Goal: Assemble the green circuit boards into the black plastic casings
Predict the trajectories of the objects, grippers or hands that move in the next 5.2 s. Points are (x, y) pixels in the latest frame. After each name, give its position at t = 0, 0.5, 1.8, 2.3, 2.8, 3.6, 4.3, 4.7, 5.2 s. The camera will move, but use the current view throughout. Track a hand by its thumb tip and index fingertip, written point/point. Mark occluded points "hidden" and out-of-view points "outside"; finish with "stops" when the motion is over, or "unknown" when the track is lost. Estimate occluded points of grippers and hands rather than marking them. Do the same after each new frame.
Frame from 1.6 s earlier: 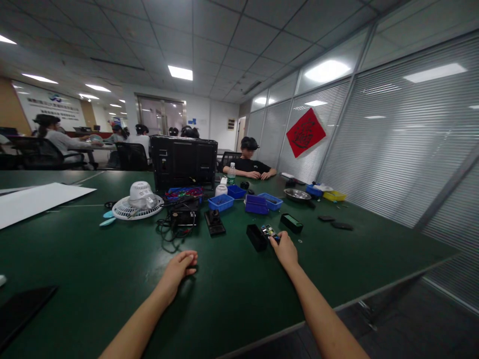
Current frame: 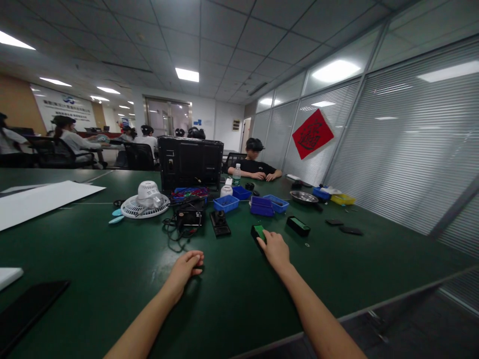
green circuit board: (260, 233) (259, 236) (179, 259) (208, 253) (262, 236) (274, 237) (284, 238) stops
black plastic casing: (259, 237) (258, 239) (182, 262) (209, 253) (260, 237) (276, 238) (287, 225) (262, 234) (262, 240)
left hand: (203, 256)/(204, 255) (202, 256)/(203, 255) (177, 250)/(175, 244) (201, 255)/(204, 251) (198, 254)/(199, 250) (200, 255)/(200, 251) stops
right hand: (259, 238)/(263, 232) (258, 246)/(264, 234) (220, 234)/(219, 238) (208, 260)/(211, 243) (260, 240)/(263, 231) (280, 232)/(281, 233) (286, 229)/(294, 227) (267, 244)/(257, 239) (284, 235)/(286, 232)

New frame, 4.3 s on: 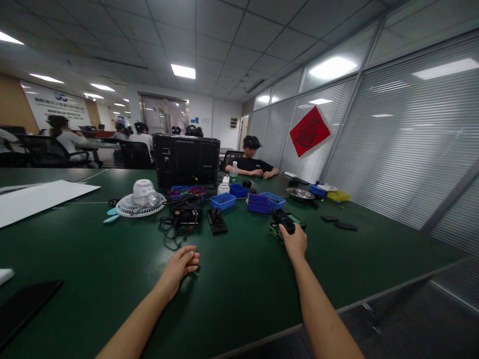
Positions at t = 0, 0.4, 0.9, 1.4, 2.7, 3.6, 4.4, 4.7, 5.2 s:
green circuit board: (276, 233) (276, 233) (280, 233) (281, 232) (259, 228) stops
black plastic casing: (283, 221) (258, 231) (257, 237) stops
right hand: (282, 226)/(290, 224) (263, 240)/(253, 236) (280, 231)/(282, 229) (280, 234)/(285, 234) (258, 233)/(262, 224) (259, 233)/(264, 226) stops

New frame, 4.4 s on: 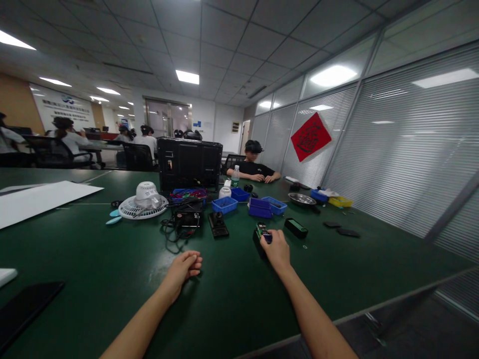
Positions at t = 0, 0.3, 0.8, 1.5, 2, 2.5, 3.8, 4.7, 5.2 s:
green circuit board: (263, 232) (264, 232) (263, 233) (262, 233) (262, 233) (262, 233) (243, 241) (242, 242) (248, 230)
black plastic casing: (260, 242) (260, 242) (260, 242) (260, 242) (260, 242) (260, 242) (240, 250) stops
left hand: (198, 256)/(200, 255) (198, 256)/(200, 255) (198, 256)/(200, 255) (198, 256)/(200, 255) (198, 256)/(200, 255) (199, 256)/(200, 255) (247, 263)/(232, 233) stops
right hand: (264, 236)/(267, 232) (263, 236)/(267, 233) (262, 236)/(267, 234) (261, 235)/(266, 234) (261, 236)/(266, 234) (260, 237)/(266, 235) (247, 250)/(247, 245) (243, 254)/(250, 238) (253, 239)/(250, 229)

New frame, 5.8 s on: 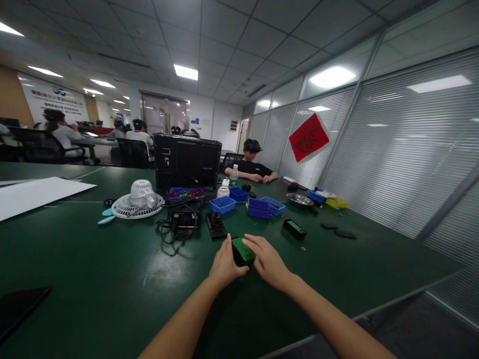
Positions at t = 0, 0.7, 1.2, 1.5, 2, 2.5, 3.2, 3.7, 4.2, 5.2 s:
green circuit board: (243, 248) (251, 246) (265, 242) (231, 259) (184, 267) (175, 264) (195, 262) (194, 263) (202, 261) (252, 246)
black plastic casing: (241, 254) (250, 249) (263, 245) (230, 260) (186, 266) (177, 267) (196, 264) (195, 264) (201, 259) (250, 245)
left hand: (245, 267)/(229, 234) (240, 267)/(233, 236) (229, 253)/(223, 237) (217, 255)/(213, 243) (187, 260)/(185, 254) (170, 257)/(167, 252) (192, 261)/(176, 248) (183, 257)/(179, 251) (186, 257)/(187, 252) (189, 257)/(193, 258)
right hand: (256, 254)/(243, 242) (254, 253)/(253, 241) (262, 254)/(265, 240) (230, 275)/(232, 255) (180, 289)/(186, 263) (194, 260)/(192, 250) (209, 249)/(209, 244) (188, 276)/(200, 244) (200, 270)/(210, 246) (246, 249)/(255, 236)

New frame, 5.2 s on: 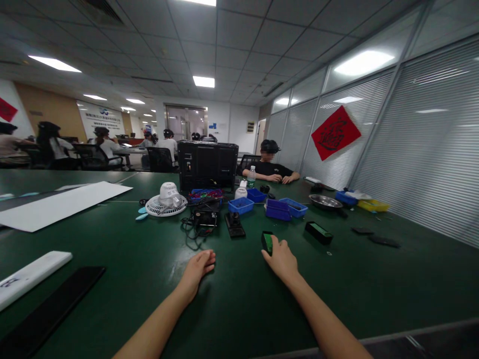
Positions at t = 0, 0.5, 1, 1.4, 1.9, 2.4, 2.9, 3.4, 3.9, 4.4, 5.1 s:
green circuit board: (269, 242) (274, 244) (280, 245) (284, 246) (284, 246) (284, 244) (276, 247) (286, 242) (278, 246) (260, 234) (255, 236)
black plastic casing: (268, 244) (276, 241) (283, 245) (285, 238) (260, 241) (257, 248) (257, 248) (257, 248) (257, 248) (257, 248) (253, 244)
left hand: (210, 251)/(214, 252) (212, 252)/(214, 254) (213, 253)/(215, 255) (213, 253)/(215, 255) (213, 254)/(215, 256) (213, 253)/(215, 255) (214, 254)/(215, 256) (214, 255)/(215, 256) (214, 256)/(215, 257) (254, 269)/(237, 236) (256, 262)/(251, 242)
right hand: (264, 248)/(273, 236) (274, 244)/(282, 234) (294, 237)/(292, 241) (287, 241)/(293, 241) (274, 250)/(259, 240) (296, 236)/(294, 238) (281, 253)/(282, 240) (289, 242)/(299, 242) (280, 250)/(285, 247) (262, 233)/(265, 231) (254, 241)/(258, 237)

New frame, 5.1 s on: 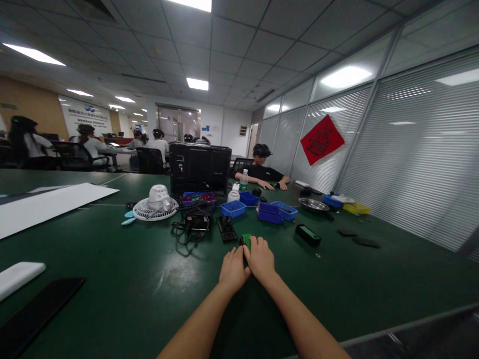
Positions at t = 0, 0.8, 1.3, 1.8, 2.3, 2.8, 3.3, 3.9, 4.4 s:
green circuit board: (248, 241) (228, 252) (211, 258) (191, 265) (182, 262) (163, 261) (218, 265) hidden hidden
black plastic casing: (245, 248) (228, 258) (200, 251) (189, 271) (182, 266) (162, 262) (215, 268) (244, 251) (262, 248)
left hand: (249, 267)/(244, 247) (227, 245)/(220, 236) (206, 253)/(204, 240) (195, 254)/(188, 249) (182, 276)/(184, 257) (168, 270)/(167, 255) (220, 282)/(209, 254) (221, 293)/(222, 263) (222, 292)/(224, 265)
right hand: (247, 246)/(250, 241) (234, 255)/(228, 249) (232, 261)/(230, 250) (232, 264)/(228, 255) (232, 268)/(227, 261) (232, 268)/(227, 262) (231, 264)/(228, 260) (246, 255)/(246, 244) (263, 250)/(267, 243)

